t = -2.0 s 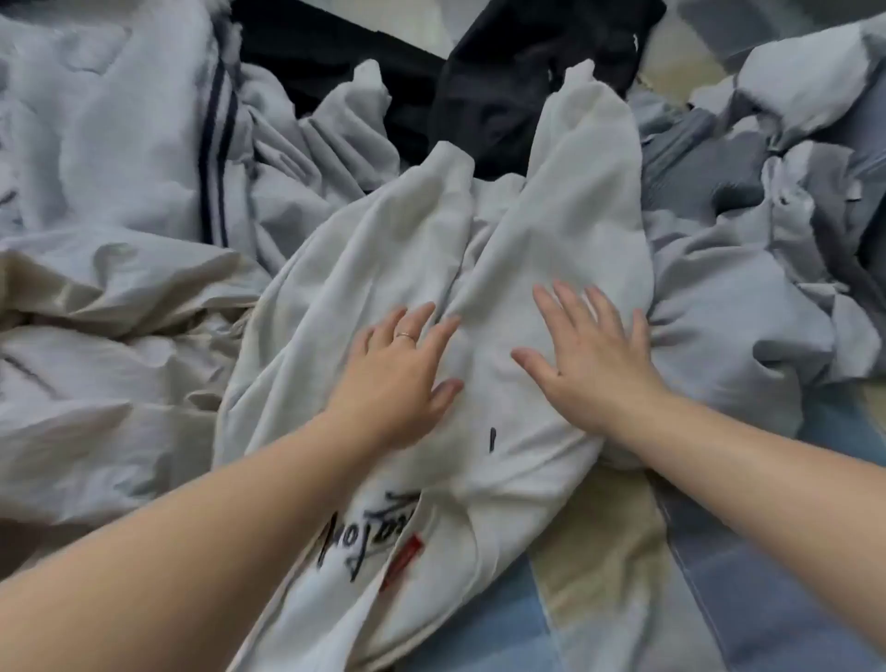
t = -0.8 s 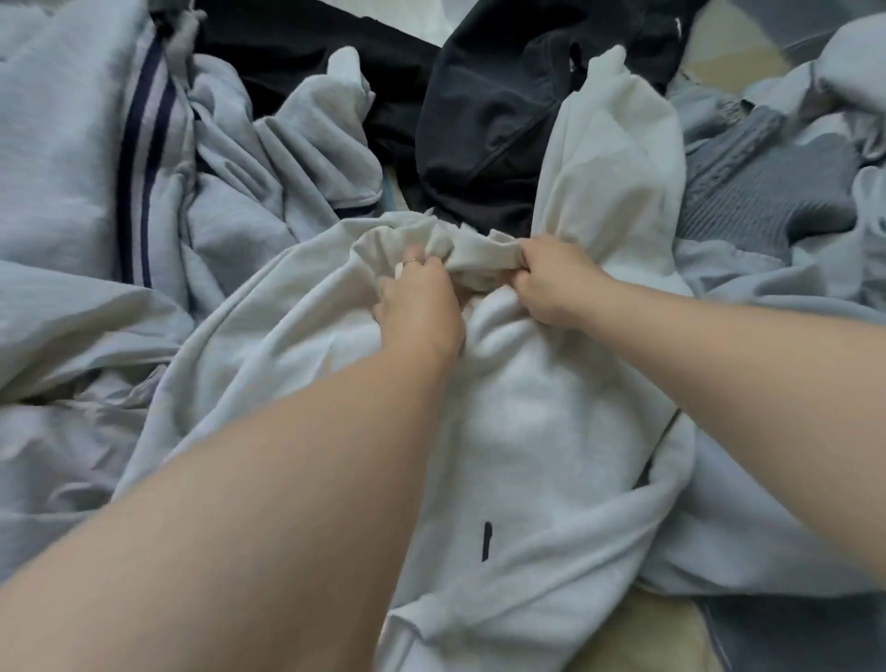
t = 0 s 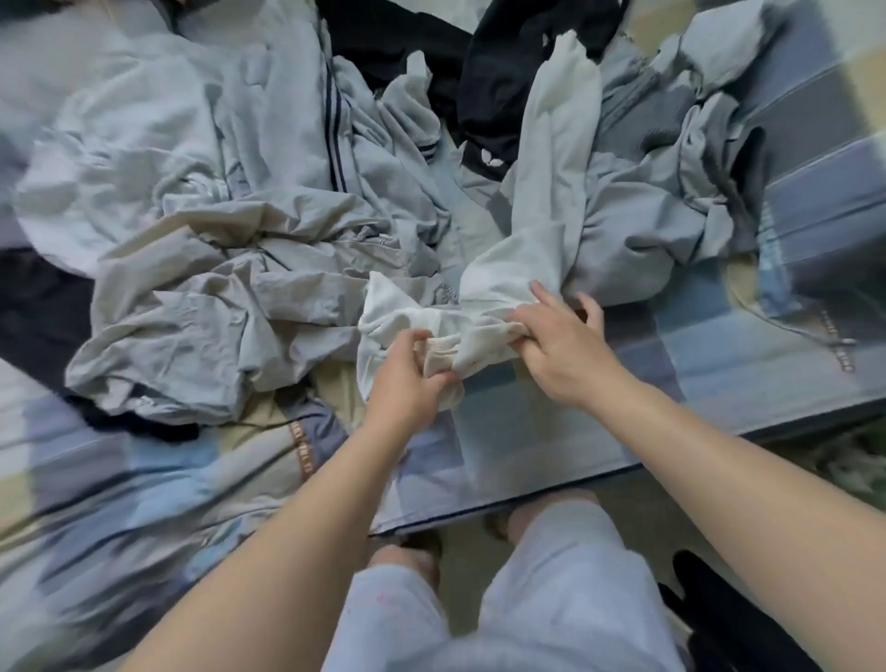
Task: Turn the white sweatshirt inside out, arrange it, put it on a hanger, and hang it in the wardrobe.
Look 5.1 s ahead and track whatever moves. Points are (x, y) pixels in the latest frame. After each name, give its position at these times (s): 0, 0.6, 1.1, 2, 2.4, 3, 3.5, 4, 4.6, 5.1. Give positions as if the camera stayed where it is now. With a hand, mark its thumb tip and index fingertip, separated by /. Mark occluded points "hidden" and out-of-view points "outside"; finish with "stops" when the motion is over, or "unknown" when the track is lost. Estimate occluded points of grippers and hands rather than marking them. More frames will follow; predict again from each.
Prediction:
white sweatshirt: (478, 312) (238, 544) outside outside outside outside outside outside outside outside
left hand: (454, 373)/(433, 338) (242, 481)/(168, 337) outside outside unknown
right hand: (526, 334)/(505, 327) (99, 486)/(195, 533) outside unknown

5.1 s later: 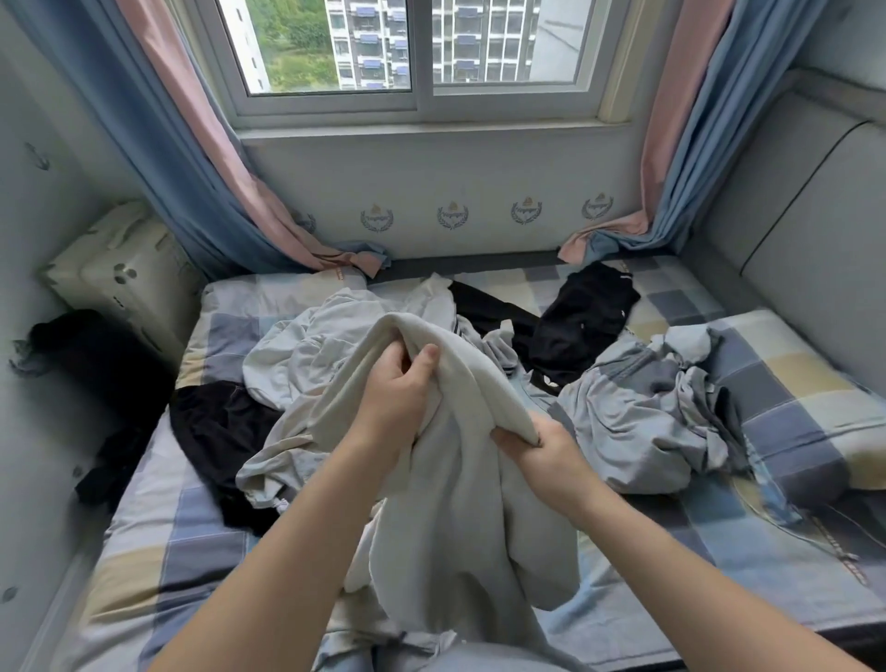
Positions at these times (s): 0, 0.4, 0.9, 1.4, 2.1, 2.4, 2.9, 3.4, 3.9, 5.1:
white sweatshirt: (457, 485) (509, 426) (509, 436) (439, 497) (500, 481) (479, 408) (525, 456) (460, 539) (463, 522) (451, 510)
left hand: (432, 343)/(439, 347) (518, 450)/(482, 414) (459, 399)/(470, 409) (437, 365)/(460, 378) (493, 436)/(462, 419) (544, 480)/(464, 415) (447, 413)/(443, 427) (463, 417)/(481, 414) (463, 431)/(486, 434) (448, 382)/(439, 405)
right hand: (494, 432)/(485, 430) (526, 322)/(520, 327) (554, 331)/(557, 329) (470, 496)/(494, 426) (538, 362)/(518, 371) (564, 315)/(550, 312) (610, 322)/(590, 320) (475, 483)/(472, 423) (516, 405)/(503, 398) (484, 450)/(481, 461)

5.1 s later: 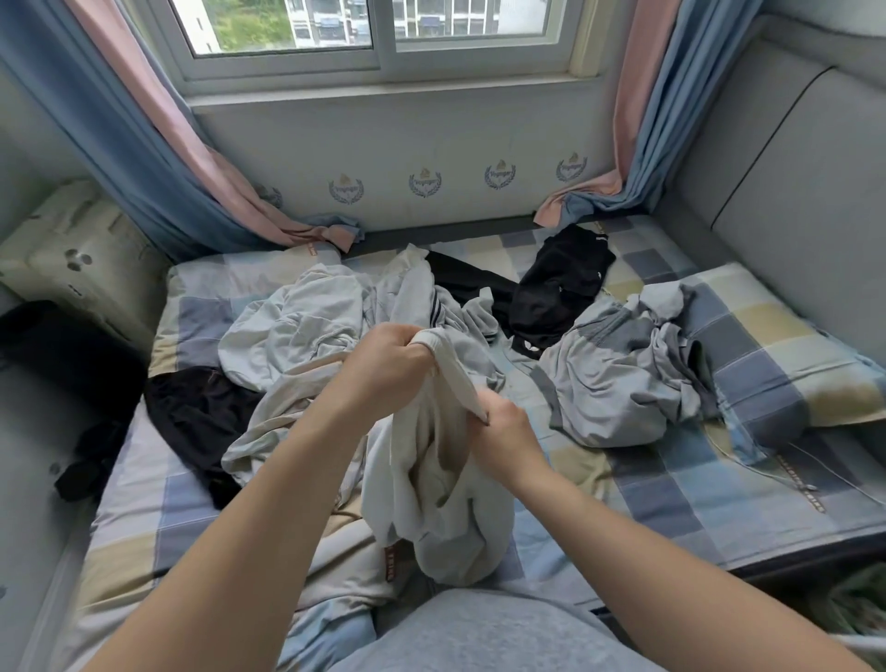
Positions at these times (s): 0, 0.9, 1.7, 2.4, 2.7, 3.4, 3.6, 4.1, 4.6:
white sweatshirt: (436, 471) (611, 569) hidden hidden hidden hidden hidden hidden hidden
left hand: (426, 346)/(418, 370) (542, 437)/(532, 460) unknown
right hand: (466, 412)/(463, 423) (879, 566)/(847, 534) unknown

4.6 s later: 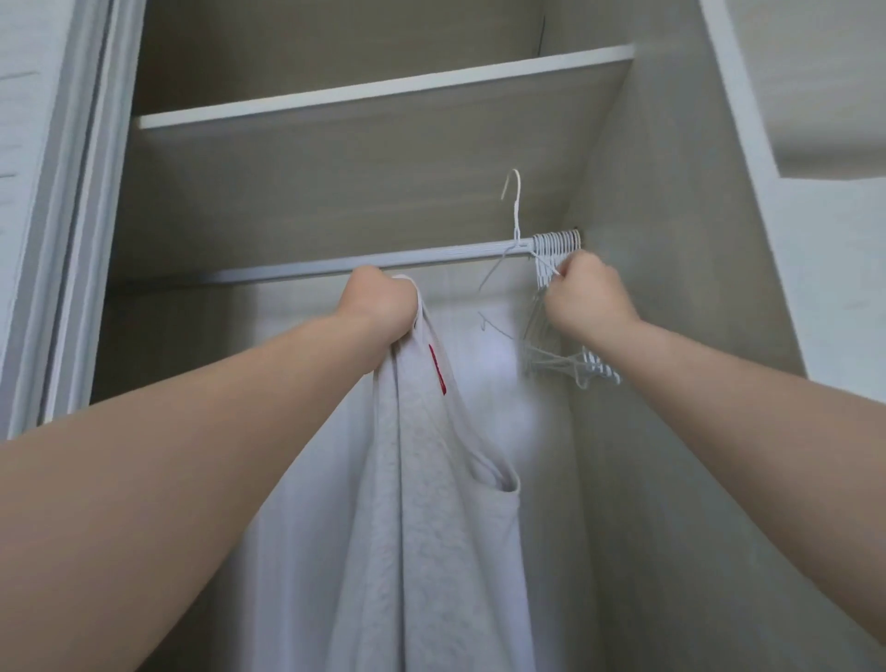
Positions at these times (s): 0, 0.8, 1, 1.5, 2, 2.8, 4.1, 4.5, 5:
white wire hanger: (523, 284) (739, 604) hidden hidden hidden hidden hidden hidden hidden
left hand: (391, 293)/(395, 297) (376, 508)/(407, 512) outside unknown
right hand: (563, 283)/(562, 279) (737, 488)/(773, 500) outside unknown

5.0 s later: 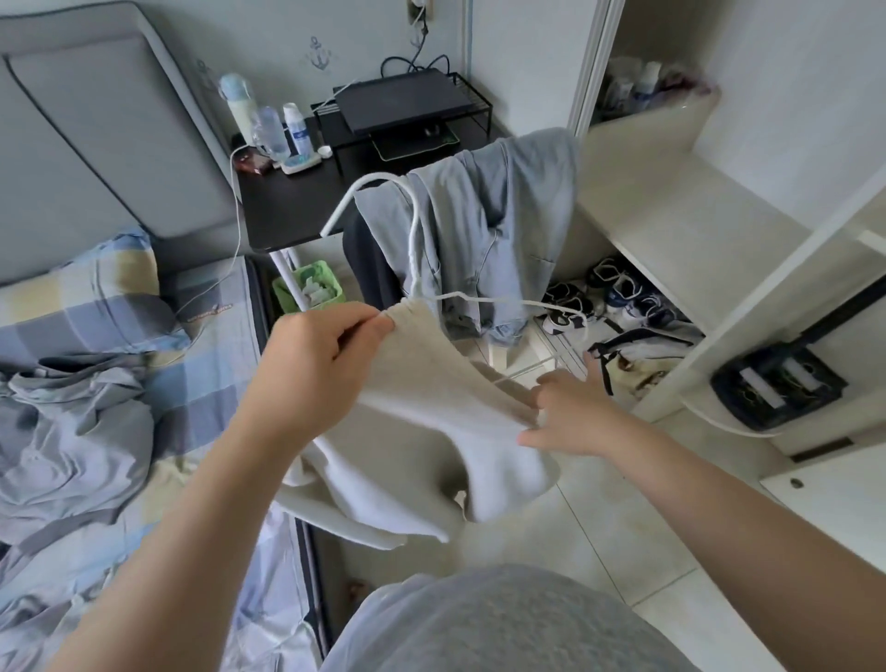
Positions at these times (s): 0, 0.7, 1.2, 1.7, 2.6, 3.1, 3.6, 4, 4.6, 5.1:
white sweatshirt: (422, 436) (453, 443) (472, 432) (481, 434) (483, 464) (494, 469) (458, 419) (459, 409) (472, 422) (471, 426)
white wire hanger: (418, 316) (466, 338) (530, 332) (545, 327) (538, 349) (512, 345) (434, 293) (427, 280) (454, 286) (451, 279)
left hand: (379, 318)/(372, 354) (435, 345)/(403, 380) (356, 326)/(365, 351) (353, 366)/(357, 336) (376, 344)/(383, 348) (409, 342)/(417, 350) (332, 316)/(338, 319) (327, 311)/(338, 315) (352, 305)/(363, 305) (350, 303)/(357, 298)
right hand: (517, 436)/(534, 425) (477, 332)/(492, 351) (539, 317)/(523, 327) (554, 300)/(561, 330) (539, 326)/(565, 373) (515, 338)/(513, 356) (619, 369)/(633, 375) (614, 353)/(643, 329) (593, 355)/(636, 364) (607, 327)/(612, 332)

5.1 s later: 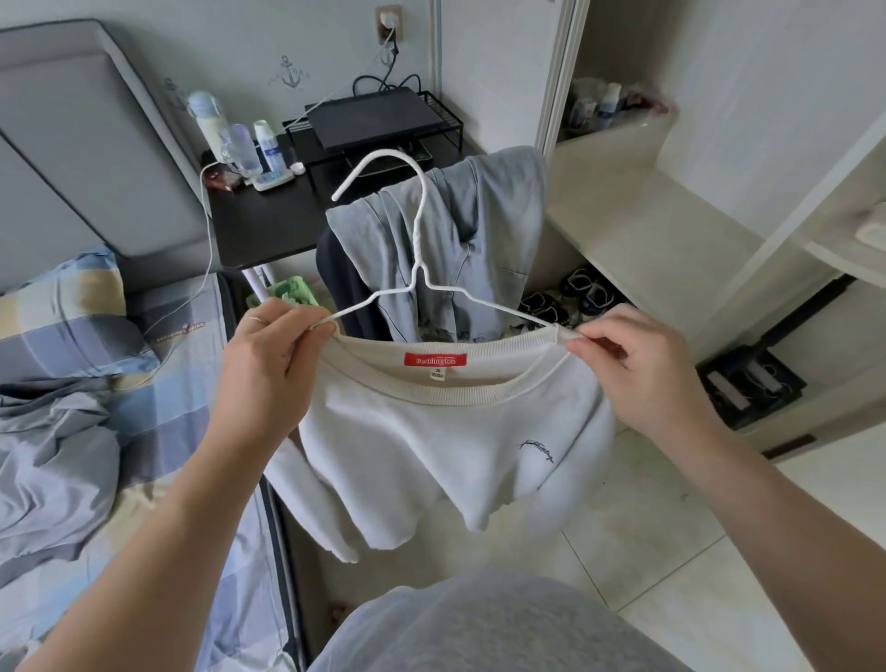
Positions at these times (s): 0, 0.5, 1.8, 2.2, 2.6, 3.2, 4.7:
white sweatshirt: (443, 443) (445, 452) (452, 428) (519, 421) (633, 325) (717, 58) outside
white wire hanger: (419, 298) (423, 306) (412, 265) (554, 259) (745, 133) outside outside
left hand: (319, 324)/(326, 319) (324, 332)/(332, 326) (315, 290)/(322, 286) (458, 258)/(470, 258) (594, 178)/(608, 147) outside outside
right hand: (572, 341)/(576, 345) (580, 342)/(584, 353) (599, 333)/(611, 307) (637, 326)/(645, 355) (799, 223)/(782, 259) outside outside

